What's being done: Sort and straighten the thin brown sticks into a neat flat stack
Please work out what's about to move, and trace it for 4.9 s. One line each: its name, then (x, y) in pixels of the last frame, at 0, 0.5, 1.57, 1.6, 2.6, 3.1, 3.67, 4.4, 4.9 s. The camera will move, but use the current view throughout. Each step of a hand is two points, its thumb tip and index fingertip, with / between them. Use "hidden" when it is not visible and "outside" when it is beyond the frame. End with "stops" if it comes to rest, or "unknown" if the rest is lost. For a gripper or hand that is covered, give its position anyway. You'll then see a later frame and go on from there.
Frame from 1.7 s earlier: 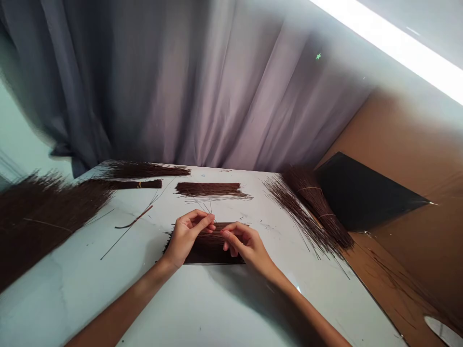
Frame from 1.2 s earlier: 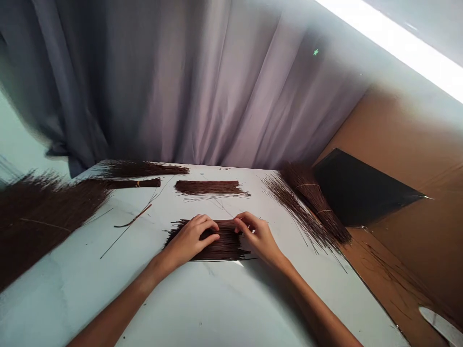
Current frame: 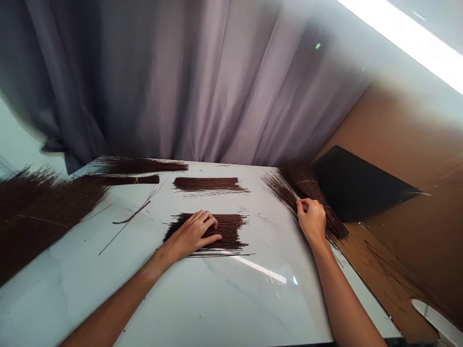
left hand: (221, 237)/(216, 232) (217, 260)/(221, 218) (219, 248)/(221, 218) (218, 245)/(220, 219) (210, 220)/(215, 222) (210, 218)/(211, 222) (203, 211)/(207, 215) (202, 203)/(202, 209) (201, 202)/(203, 209)
right hand: (299, 202)/(298, 205) (287, 200)/(294, 197) (252, 205)/(251, 202) (248, 205)/(247, 203) (225, 209)/(224, 213) (230, 191)/(229, 193) (240, 189)/(235, 192) (224, 221)/(220, 225) (224, 221)/(221, 227)

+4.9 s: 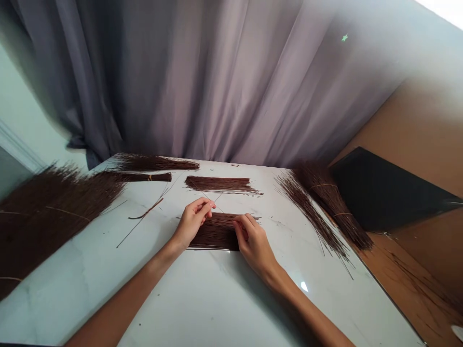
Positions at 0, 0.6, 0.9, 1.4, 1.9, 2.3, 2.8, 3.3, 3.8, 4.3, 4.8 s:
few thin brown sticks: (213, 203) (215, 204) (218, 205) (220, 208) (228, 222) (224, 214) (228, 218) (224, 214) (226, 213) (225, 224) (225, 225)
left hand: (215, 202)/(215, 209) (216, 203)/(217, 210) (219, 204)/(219, 212) (221, 207)/(220, 216) (232, 224)/(229, 234) (226, 214)/(225, 224) (231, 220)/(228, 231) (226, 214)/(224, 226) (227, 211)/(229, 222) (231, 224)/(227, 233) (232, 225)/(226, 233)
right hand: (237, 223)/(233, 228) (236, 222)/(233, 228) (235, 219)/(236, 228) (234, 223)/(236, 231) (236, 221)/(236, 228) (237, 236)/(237, 241) (243, 237)/(240, 245) (244, 233)/(240, 240) (251, 224)/(244, 227) (259, 221)/(246, 221) (251, 222)/(242, 217)

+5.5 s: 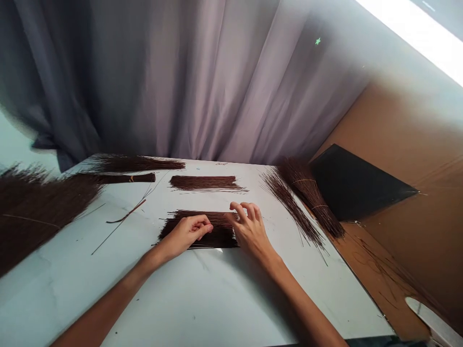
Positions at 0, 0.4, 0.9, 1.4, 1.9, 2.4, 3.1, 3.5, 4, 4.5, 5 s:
few thin brown sticks: (211, 227) (211, 225) (209, 224) (208, 219) (289, 198) hidden hidden hidden hidden hidden hidden
few thin brown sticks: hidden hidden hidden hidden hidden hidden hidden hidden (210, 212) (202, 207) (201, 208)
left hand: (214, 225)/(210, 233) (214, 224)/(210, 235) (207, 208)/(208, 216) (207, 209)/(211, 216) (204, 220)/(210, 223) (204, 221)/(207, 225) (206, 220)/(208, 225) (205, 218)/(207, 222) (208, 218)/(211, 218) (203, 207)/(204, 215) (203, 207)/(204, 214)
right hand: (237, 219)/(227, 219) (246, 206)/(248, 219) (211, 232)/(212, 236) (215, 230)/(216, 242) (287, 199)/(287, 198) (273, 197)/(278, 190) (224, 191)/(223, 188) (222, 190)/(221, 191) (229, 182)/(225, 185) (226, 212)/(222, 211) (218, 219)/(215, 222)

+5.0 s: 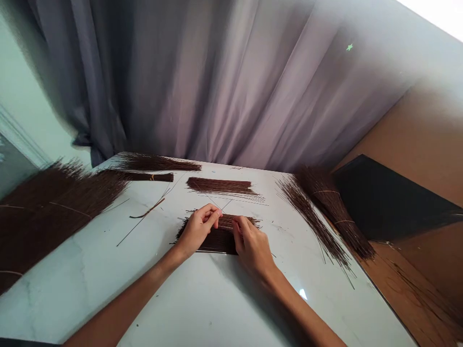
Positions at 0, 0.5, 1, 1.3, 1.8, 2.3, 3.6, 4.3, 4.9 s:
few thin brown sticks: (220, 211) (219, 210) (219, 209) (222, 211) (226, 219) (228, 224) (231, 218) (229, 229) (226, 227)
left hand: (222, 210)/(222, 217) (222, 209)/(220, 217) (222, 208)/(220, 218) (225, 211)/(222, 221) (229, 219)/(226, 231) (232, 224)/(226, 236) (232, 218)/(235, 228) (234, 228)/(229, 237) (232, 227)/(225, 231)
right hand: (236, 224)/(232, 227) (234, 226)/(230, 229) (233, 226)/(229, 230) (232, 221)/(232, 230) (237, 232)/(236, 238) (238, 234)/(240, 240) (252, 224)/(246, 227) (253, 224)/(249, 229) (251, 227)/(250, 233)

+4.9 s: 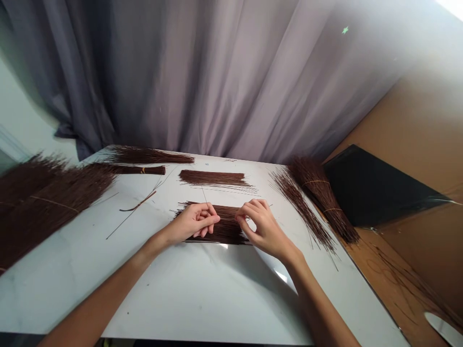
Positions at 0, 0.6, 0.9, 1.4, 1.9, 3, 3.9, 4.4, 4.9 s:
few thin brown sticks: (216, 218) (223, 234) (220, 228) (219, 223) (217, 217) (216, 215) (218, 216) (214, 204) (214, 204)
left hand: (222, 218)/(216, 222) (229, 234)/(221, 240) (226, 228)/(220, 233) (223, 222)/(219, 227) (221, 215)/(219, 220) (220, 213)/(217, 218) (215, 201)/(213, 207) (215, 201)/(216, 209) (215, 202)/(217, 208)
right hand: (241, 217)/(240, 223) (233, 223)/(220, 214) (242, 217)/(229, 215) (244, 216)/(234, 217) (277, 193)/(268, 197) (260, 194)/(257, 202) (235, 207)/(230, 208) (224, 218)/(223, 225) (228, 217)/(227, 222)

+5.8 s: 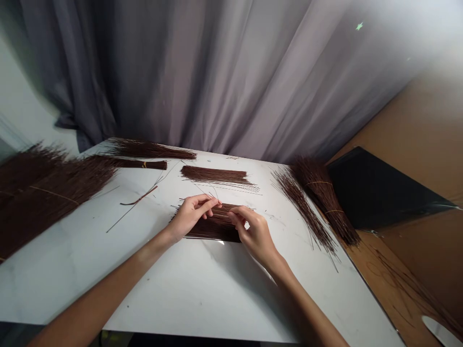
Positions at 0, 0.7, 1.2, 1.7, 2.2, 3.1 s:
few thin brown sticks: (218, 201) (219, 206) (217, 202) (303, 198) hidden hidden
left hand: (219, 200)/(222, 208) (221, 205)/(223, 215) (219, 200)/(221, 208) (209, 203)/(208, 207) (216, 234)/(219, 206) (216, 231)/(219, 206)
right hand: (232, 214)/(230, 220) (232, 215)/(228, 219) (231, 216)/(228, 219) (299, 196)/(296, 199) (281, 199)/(283, 197) (230, 219)/(228, 222)

